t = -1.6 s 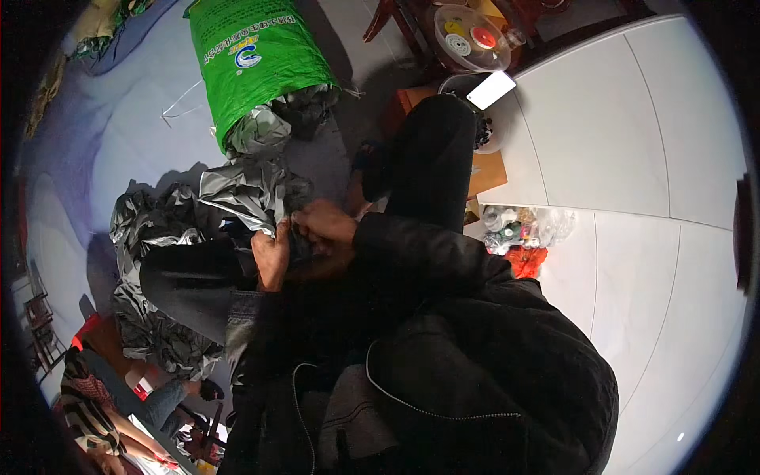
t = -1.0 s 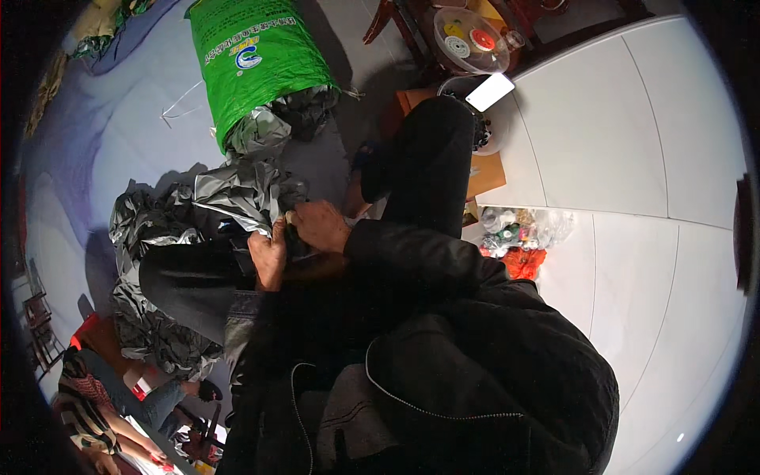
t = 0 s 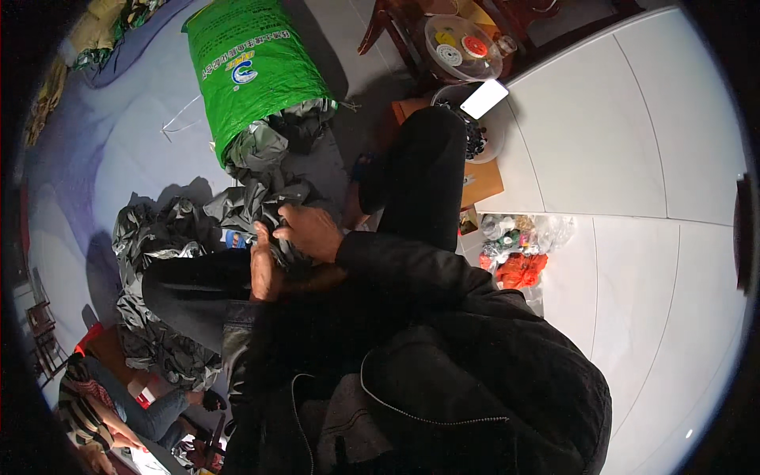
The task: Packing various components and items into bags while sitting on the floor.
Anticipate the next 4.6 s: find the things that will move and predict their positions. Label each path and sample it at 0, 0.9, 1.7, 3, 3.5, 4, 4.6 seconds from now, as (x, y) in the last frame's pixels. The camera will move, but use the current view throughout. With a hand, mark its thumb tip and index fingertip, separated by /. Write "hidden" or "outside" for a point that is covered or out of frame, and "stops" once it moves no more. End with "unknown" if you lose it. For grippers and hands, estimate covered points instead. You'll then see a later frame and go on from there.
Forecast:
grey umbrella canopy fabric: (264, 208) (299, 191) (285, 197) (129, 351) (146, 325) stops
grey umbrella canopy fabric: hidden hidden hidden (226, 167) (269, 152) (315, 208) (291, 208)
left hand: (264, 223)/(283, 230) (222, 231)/(232, 224) (286, 239)/(266, 209) (167, 350)/(158, 346) (192, 345)/(186, 340) (284, 248)/(281, 231) (276, 224)/(273, 211)
right hand: (281, 231)/(284, 217) (364, 152)/(364, 138) (317, 186)/(311, 167) (284, 181)/(282, 180) (289, 154)/(297, 143) (316, 176)/(317, 168) (305, 152)/(301, 151)

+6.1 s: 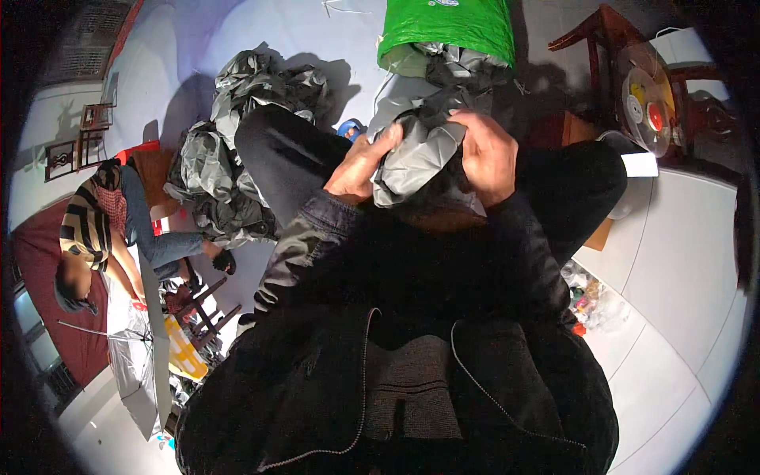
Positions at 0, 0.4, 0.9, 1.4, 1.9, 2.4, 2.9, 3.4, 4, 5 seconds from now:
grey umbrella canopy fabric: (420, 152) (420, 135) (414, 143) (424, 156) (425, 159) (425, 158) (412, 147) (411, 151) (421, 159) (416, 160)
left hand: (396, 126)/(416, 127) (425, 174)/(424, 160) (385, 136)/(408, 132) (425, 168)/(428, 140) (414, 152)/(410, 125) (433, 174)/(430, 144) (424, 180)/(424, 152) (418, 168)/(414, 146) (425, 163)/(431, 149) (422, 157)/(427, 145)
right hand: (472, 132)/(460, 115) (454, 117)/(446, 106) (463, 142)/(462, 132) (463, 139)/(467, 144) (470, 127)/(471, 139) (458, 135)/(467, 141) (430, 141)/(440, 146) (436, 137)/(448, 145) (445, 135)/(458, 149) (444, 132)/(455, 146)

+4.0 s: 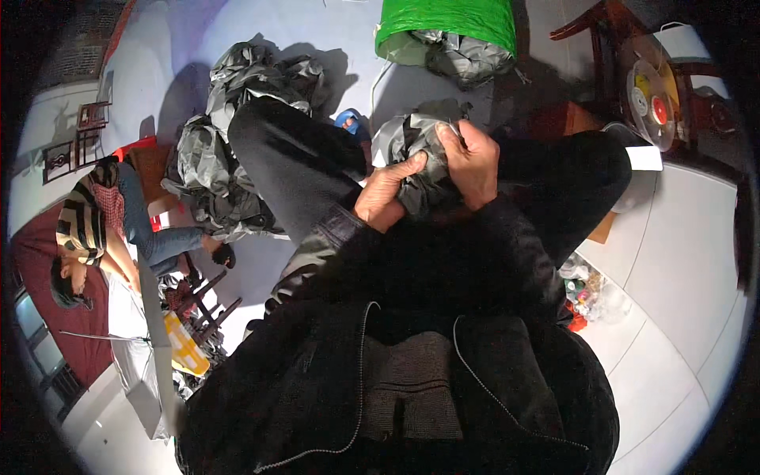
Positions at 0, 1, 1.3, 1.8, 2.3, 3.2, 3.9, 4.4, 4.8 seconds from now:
grey umbrella canopy fabric: (418, 152) (414, 153) (414, 156) (412, 154) (413, 155) (401, 147) (408, 144) (414, 149) (418, 152)
right hand: (443, 127)/(456, 141) (442, 124)/(454, 139) (439, 126)/(449, 140) (440, 129)/(457, 142) (435, 136)/(443, 137) (440, 169)/(444, 167) (444, 163)/(448, 154) (449, 133)/(450, 136) (458, 136)/(458, 146)

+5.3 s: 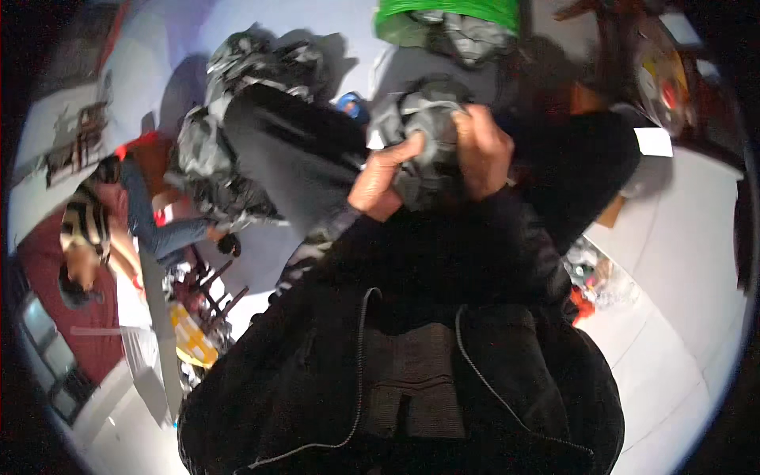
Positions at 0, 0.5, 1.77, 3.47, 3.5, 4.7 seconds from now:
grey umbrella canopy fabric: (423, 140) (387, 122) (403, 120) (393, 116) (398, 117) (407, 115)
small thread snips: hidden (578, 184) hidden hidden hidden (426, 146)
left hand: (416, 137)/(428, 128) (370, 123)/(379, 114) (393, 116)/(405, 110) (413, 134)/(405, 117) (412, 134)/(406, 119) (418, 141)/(409, 124)
right hand: (457, 114)/(459, 112) (606, 181)/(598, 181) (625, 196)/(625, 190) (413, 151)/(420, 154) (408, 151)/(416, 152) (422, 142)/(424, 152)

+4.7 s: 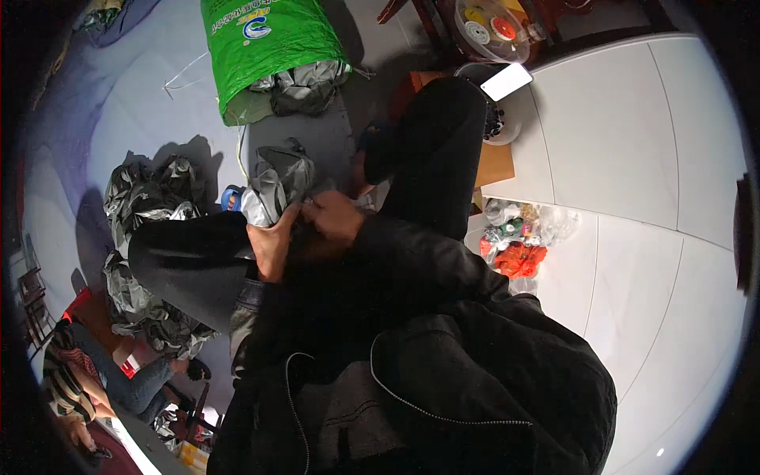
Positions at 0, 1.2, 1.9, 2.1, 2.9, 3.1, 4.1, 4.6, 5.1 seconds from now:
grey umbrella canopy fabric: (280, 188) (290, 193) (292, 205) (300, 197) (304, 198) (302, 199) (264, 200) (279, 222) (283, 225)
small thread snips: (312, 204) hidden (475, 184) hidden hidden hidden hidden hidden hidden
left hand: (296, 207)/(284, 196) (301, 220)/(289, 211) (278, 210)/(275, 193) (282, 207)/(287, 194) (284, 211)/(289, 199) (285, 211)/(286, 195) (279, 214)/(257, 185) (293, 228)/(280, 196) (292, 229)/(297, 205)
right hand: (304, 205)/(312, 211) (318, 224)/(321, 221) (481, 171)/(474, 174) (470, 162)/(470, 163) (477, 117)/(479, 121) (475, 118)/(474, 121) (366, 144)/(357, 136) (278, 161)/(277, 158) (277, 161)/(274, 157)

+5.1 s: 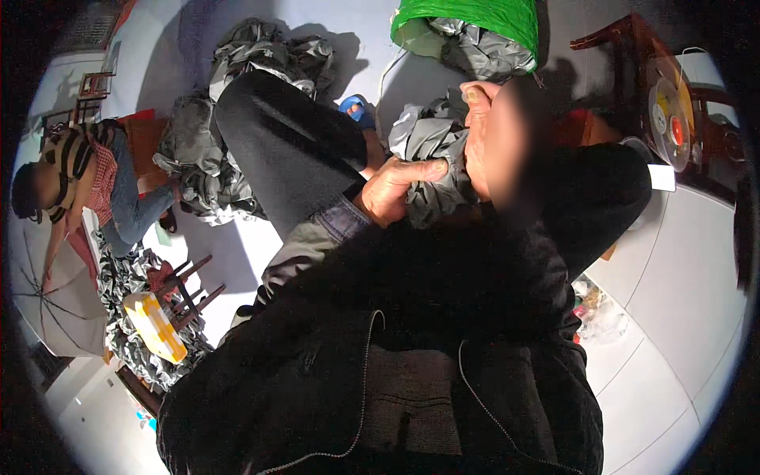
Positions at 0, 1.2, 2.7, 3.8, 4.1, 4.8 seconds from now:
grey umbrella canopy fabric: (430, 157) (437, 141) (429, 145) (438, 147) stops
left hand: (443, 167)/(452, 148) (451, 164)/(455, 140) (438, 186)/(444, 171) (437, 179)/(438, 158) (436, 174)/(435, 156) (435, 175)/(428, 158)
right hand: (474, 92)/(472, 86) (468, 175)/(481, 171) (469, 171)/(490, 137) (448, 180)/(458, 173) (448, 179)/(461, 170) (454, 180)/(467, 170)

